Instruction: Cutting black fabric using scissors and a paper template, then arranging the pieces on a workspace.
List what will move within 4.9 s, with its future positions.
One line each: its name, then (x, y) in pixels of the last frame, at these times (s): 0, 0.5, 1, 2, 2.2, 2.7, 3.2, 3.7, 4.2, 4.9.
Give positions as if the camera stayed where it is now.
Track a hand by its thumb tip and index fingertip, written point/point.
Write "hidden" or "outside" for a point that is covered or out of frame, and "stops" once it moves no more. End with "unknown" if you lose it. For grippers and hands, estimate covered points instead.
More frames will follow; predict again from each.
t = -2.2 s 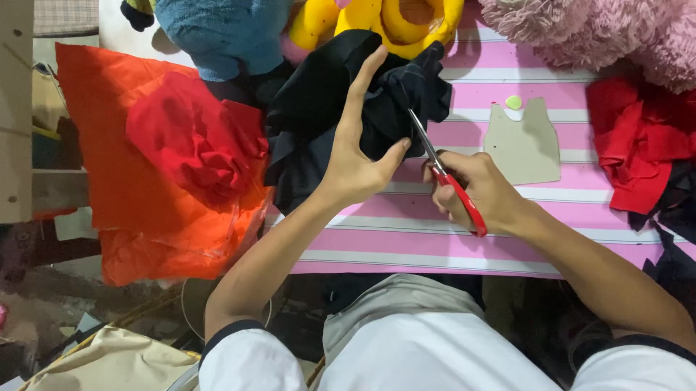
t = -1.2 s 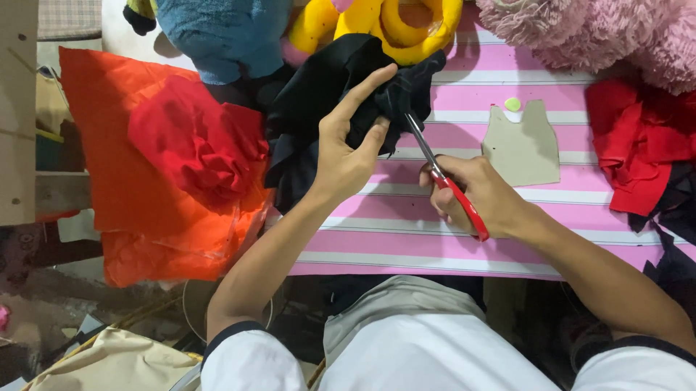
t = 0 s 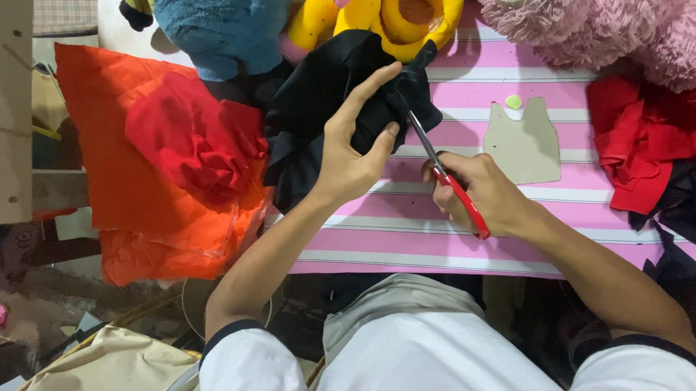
left hand: (393, 125)/(394, 69) (405, 137)/(407, 77) (407, 141)/(413, 79) (403, 136)/(405, 76) (399, 137)/(398, 73) (413, 145)/(399, 72) (413, 145)/(405, 73) (410, 152)/(409, 76) stops
right hand: (437, 188)/(432, 190) (442, 193)/(439, 192) (442, 190)/(443, 193) (441, 192)/(436, 191) (442, 191)/(431, 190) (446, 187)/(435, 189) (448, 187)/(432, 185) (453, 183)/(436, 191) (448, 187)/(441, 195) (443, 186)/(432, 191)

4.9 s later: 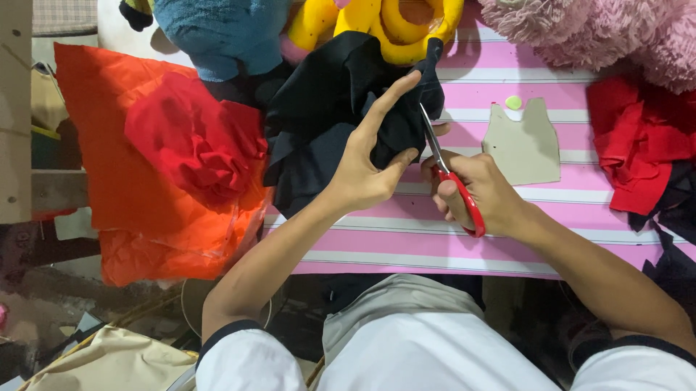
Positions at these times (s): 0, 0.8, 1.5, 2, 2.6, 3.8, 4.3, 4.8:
left hand: (409, 152)/(412, 78) (395, 126)/(404, 79) (386, 131)/(396, 75) (395, 139)/(406, 80) (398, 141)/(413, 80) (409, 136)/(417, 81) stops
right hand: (444, 187)/(433, 191) (436, 185)/(433, 192) (437, 190)/(428, 194) (438, 190)/(428, 193) (443, 192)/(443, 207) (437, 186)/(433, 208) (439, 186)/(420, 201) (440, 188)/(421, 201)

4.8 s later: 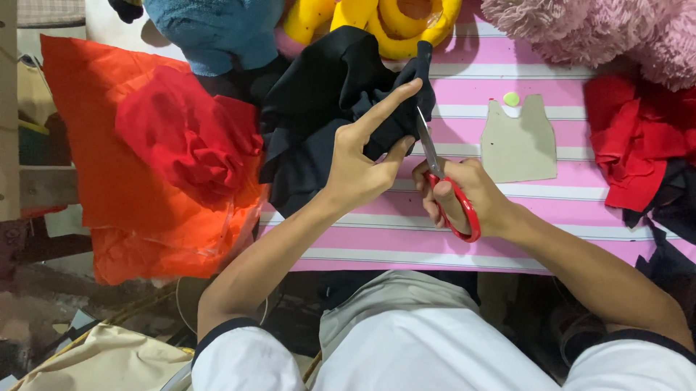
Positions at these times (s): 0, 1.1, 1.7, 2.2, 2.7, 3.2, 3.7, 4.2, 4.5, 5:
left hand: (409, 132)/(414, 79) (405, 126)/(403, 78) (402, 131)/(408, 83) (408, 132)/(413, 75) (391, 118)/(396, 67) (394, 126)/(401, 72) (396, 132)/(404, 73) (396, 129)/(403, 71) (396, 131)/(404, 73) (399, 135)/(406, 74)

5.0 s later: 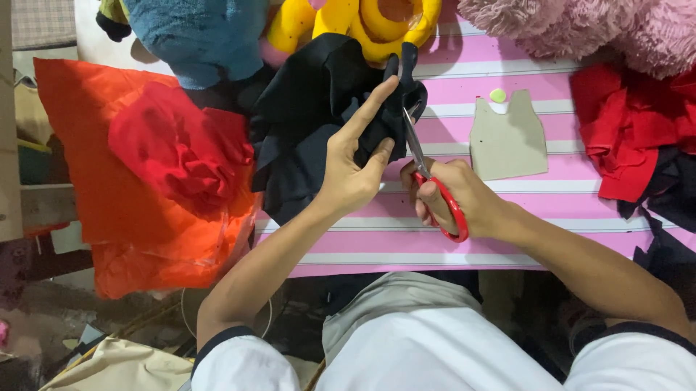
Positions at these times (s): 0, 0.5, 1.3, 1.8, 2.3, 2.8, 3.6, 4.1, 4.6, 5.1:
red-handled scissors: (426, 175) (426, 175) (426, 175) (417, 187) (459, 163) (456, 143) (496, 131) (499, 126) (502, 122) (479, 133)
large black fabric piece: (326, 113) (326, 114) (326, 114) (325, 107) (335, 108) (337, 114) (342, 105) (347, 106) (343, 109) (339, 109)
left hand: (384, 137)/(385, 78) (386, 140)/(387, 79) (385, 141)/(390, 81) (364, 119)/(358, 73) (369, 128)/(363, 68) (375, 154)/(399, 88) (378, 125)/(371, 64) (295, 79)/(275, 40) (405, 156)/(398, 157) (409, 148)/(394, 134)
right hand: (421, 188)/(414, 205) (416, 187)/(416, 206) (419, 188)/(411, 200) (403, 209)/(413, 204) (419, 176)/(424, 145) (425, 147)/(416, 161) (463, 134)/(463, 154) (469, 129)/(469, 141) (475, 124)/(470, 129) (445, 141)/(437, 149)

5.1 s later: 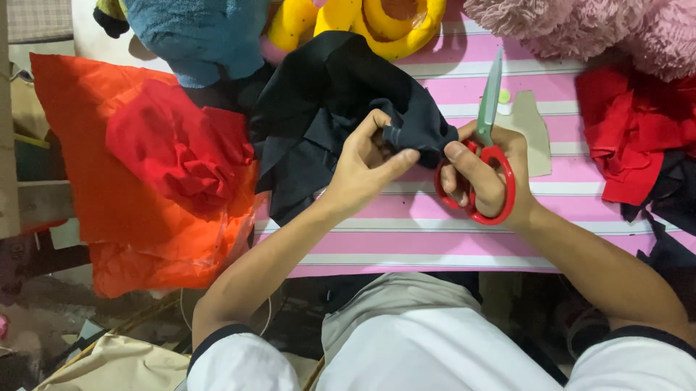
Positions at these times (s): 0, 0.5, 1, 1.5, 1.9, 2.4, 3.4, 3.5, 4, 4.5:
red-handled scissors: (484, 137) (480, 140) (446, 164) (439, 185) (438, 179) (436, 180) (436, 175) stops
large black fabric piece: (341, 111) (338, 113) (332, 106) (323, 108) stops
left hand: (413, 151)/(397, 136) (412, 155)/(413, 128) (396, 149)/(404, 103) (381, 157)/(380, 82) (385, 155)/(386, 92) (384, 157)/(391, 92) (382, 156)/(392, 93) (379, 158)/(393, 94) (379, 164)/(396, 100) (367, 165)/(396, 98)
right hand: (450, 145)/(441, 152) (445, 142)/(439, 145) (413, 179)/(421, 167) (425, 219)/(420, 205) (425, 207)/(415, 196) (430, 205)/(412, 191) (424, 208)/(421, 184) (426, 209)/(420, 183) (424, 214)/(422, 182) (425, 203)/(422, 178)

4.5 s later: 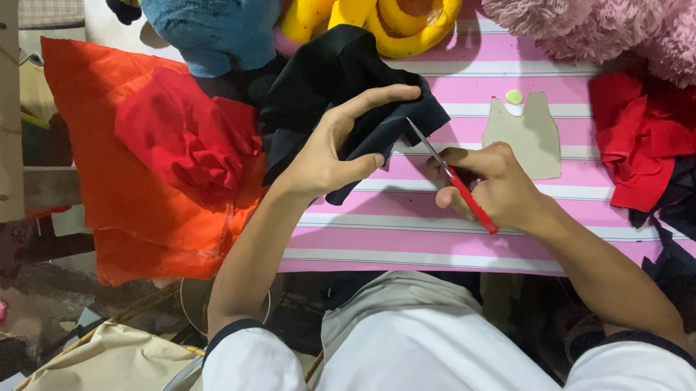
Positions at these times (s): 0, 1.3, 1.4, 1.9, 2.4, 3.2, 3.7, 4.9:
red-handled scissors: (448, 171) (443, 174) (443, 174) (443, 178) (445, 181) (466, 167) (448, 165) (438, 175)
left hand: (380, 160)/(413, 94) (397, 142)/(406, 99) (394, 142)/(405, 97) (380, 145)/(402, 90) (381, 160)/(413, 100) (368, 125)/(377, 77) (378, 130)/(333, 32) (396, 132)/(360, 67)
right hand: (436, 201)/(432, 177) (425, 203)/(435, 183) (425, 205)/(435, 184) (429, 224)/(443, 188) (433, 226)/(452, 193) (458, 188)/(443, 177) (434, 194)/(429, 174) (432, 204)/(427, 188)

